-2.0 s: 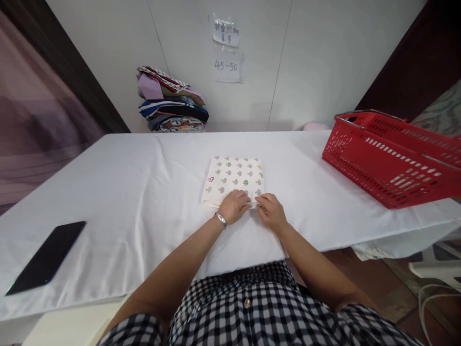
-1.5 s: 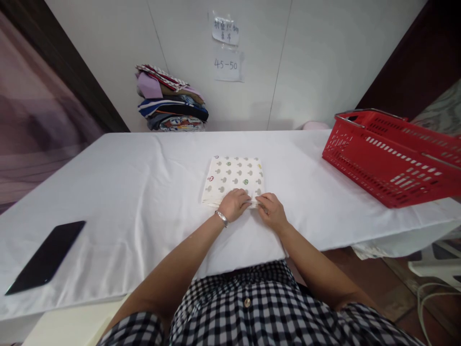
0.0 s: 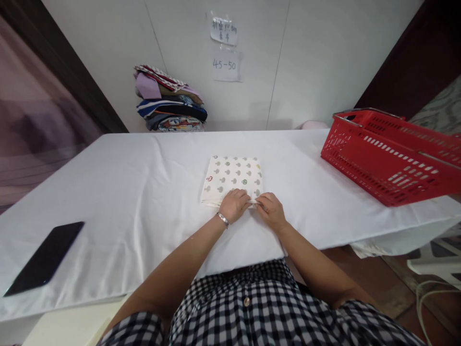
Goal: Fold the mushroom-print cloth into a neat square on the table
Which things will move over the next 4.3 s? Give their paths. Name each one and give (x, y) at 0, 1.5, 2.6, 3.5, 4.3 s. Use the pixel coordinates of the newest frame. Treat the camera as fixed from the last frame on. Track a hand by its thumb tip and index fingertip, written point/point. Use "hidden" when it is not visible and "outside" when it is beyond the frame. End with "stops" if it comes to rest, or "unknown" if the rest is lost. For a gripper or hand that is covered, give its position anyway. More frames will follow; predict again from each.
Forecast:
left hand: (251, 203)/(249, 202) (242, 201)/(245, 201) (206, 202)/(209, 199) (206, 204)/(208, 202) (205, 198)/(204, 199)
right hand: (259, 204)/(254, 202) (261, 203)/(256, 200) (263, 204)/(259, 200) (264, 204)/(263, 198) (263, 204)/(263, 199)

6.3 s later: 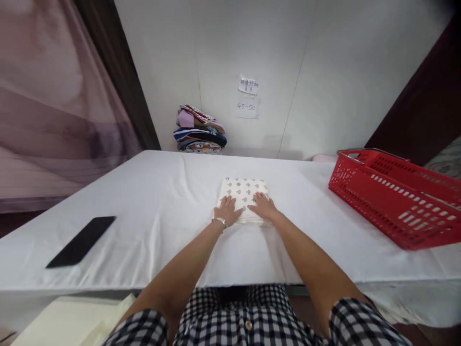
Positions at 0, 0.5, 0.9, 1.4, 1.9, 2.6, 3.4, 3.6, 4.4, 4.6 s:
mushroom-print cloth: (243, 199) (249, 204) (250, 207) (250, 207) (248, 207) (248, 207) (247, 207) (247, 208) stops
left hand: (243, 209)/(236, 200) (247, 241)/(248, 225) (219, 216)/(221, 211) (223, 211)/(224, 213) (227, 212)/(227, 217) (226, 213)/(228, 218) (231, 210)/(231, 213) (233, 210)/(232, 213) (230, 214)/(224, 219) (230, 213)/(228, 215)
right hand: (249, 205)/(254, 195) (241, 214)/(242, 204) (241, 233)/(240, 221) (234, 218)/(232, 213) (238, 210)/(236, 212) (236, 215)/(235, 213) (234, 211)/(236, 215) (245, 200)/(246, 202) (261, 193)/(265, 197) (260, 193)/(263, 196)

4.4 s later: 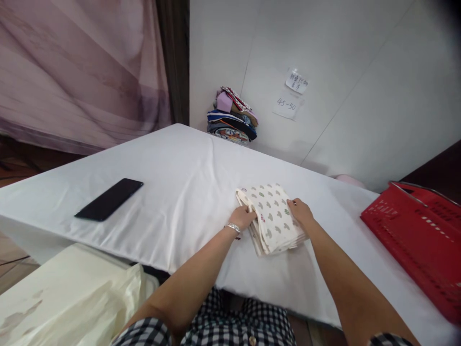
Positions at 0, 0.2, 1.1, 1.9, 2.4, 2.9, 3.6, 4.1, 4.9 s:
left hand: (255, 214)/(249, 217) (257, 213)/(253, 214) (253, 212)/(251, 210) (267, 235)/(263, 228) (265, 238)/(261, 233) (256, 230)/(262, 233) stops
right hand: (289, 201)/(290, 206) (289, 200)/(290, 205) (284, 193)/(285, 198) (299, 213)/(298, 221) (301, 216)/(300, 223) (267, 249)/(266, 235) (270, 255)/(268, 241) (278, 250)/(271, 242) (279, 253)/(270, 244)

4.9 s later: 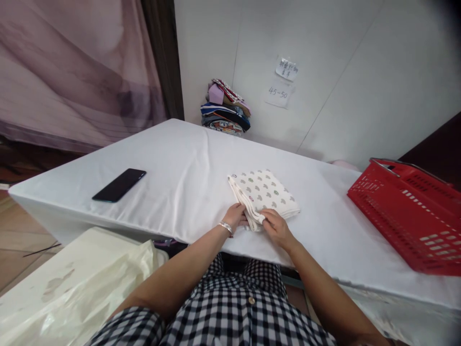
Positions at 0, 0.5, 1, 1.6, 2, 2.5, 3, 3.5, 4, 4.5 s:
left hand: (249, 205)/(250, 206) (246, 202)/(248, 206) (250, 206)/(248, 207) (251, 207)/(248, 208) (249, 209)/(248, 208) (246, 203)/(246, 202) (240, 187)/(238, 185) (236, 187)/(230, 181) (239, 186)/(228, 178) (237, 182)/(232, 181)
right hand: (264, 221)/(257, 214) (261, 224)/(257, 214) (255, 219)/(252, 207) (258, 216)/(252, 211) (259, 217)/(251, 214) (252, 224)/(250, 211) (263, 199)/(261, 192) (262, 186)/(264, 180) (264, 170)/(266, 174) (262, 168)/(264, 173)

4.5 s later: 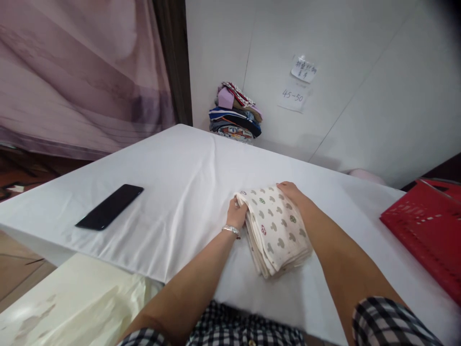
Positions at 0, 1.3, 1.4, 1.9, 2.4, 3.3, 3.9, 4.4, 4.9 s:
left hand: (248, 203)/(241, 199) (242, 200)/(243, 202) (242, 200)/(243, 201) (239, 200)/(239, 201) (239, 199)/(236, 197) (240, 197)/(233, 196) (231, 205)/(230, 192) (251, 214)/(250, 204) (263, 259)/(266, 243)
right hand: (277, 184)/(279, 188) (273, 184)/(276, 190) (274, 184)/(276, 190) (265, 189)/(262, 186) (247, 209)/(242, 197) (257, 275)/(252, 246) (262, 278)/(256, 254) (261, 279)/(256, 254) (269, 292)/(259, 273)

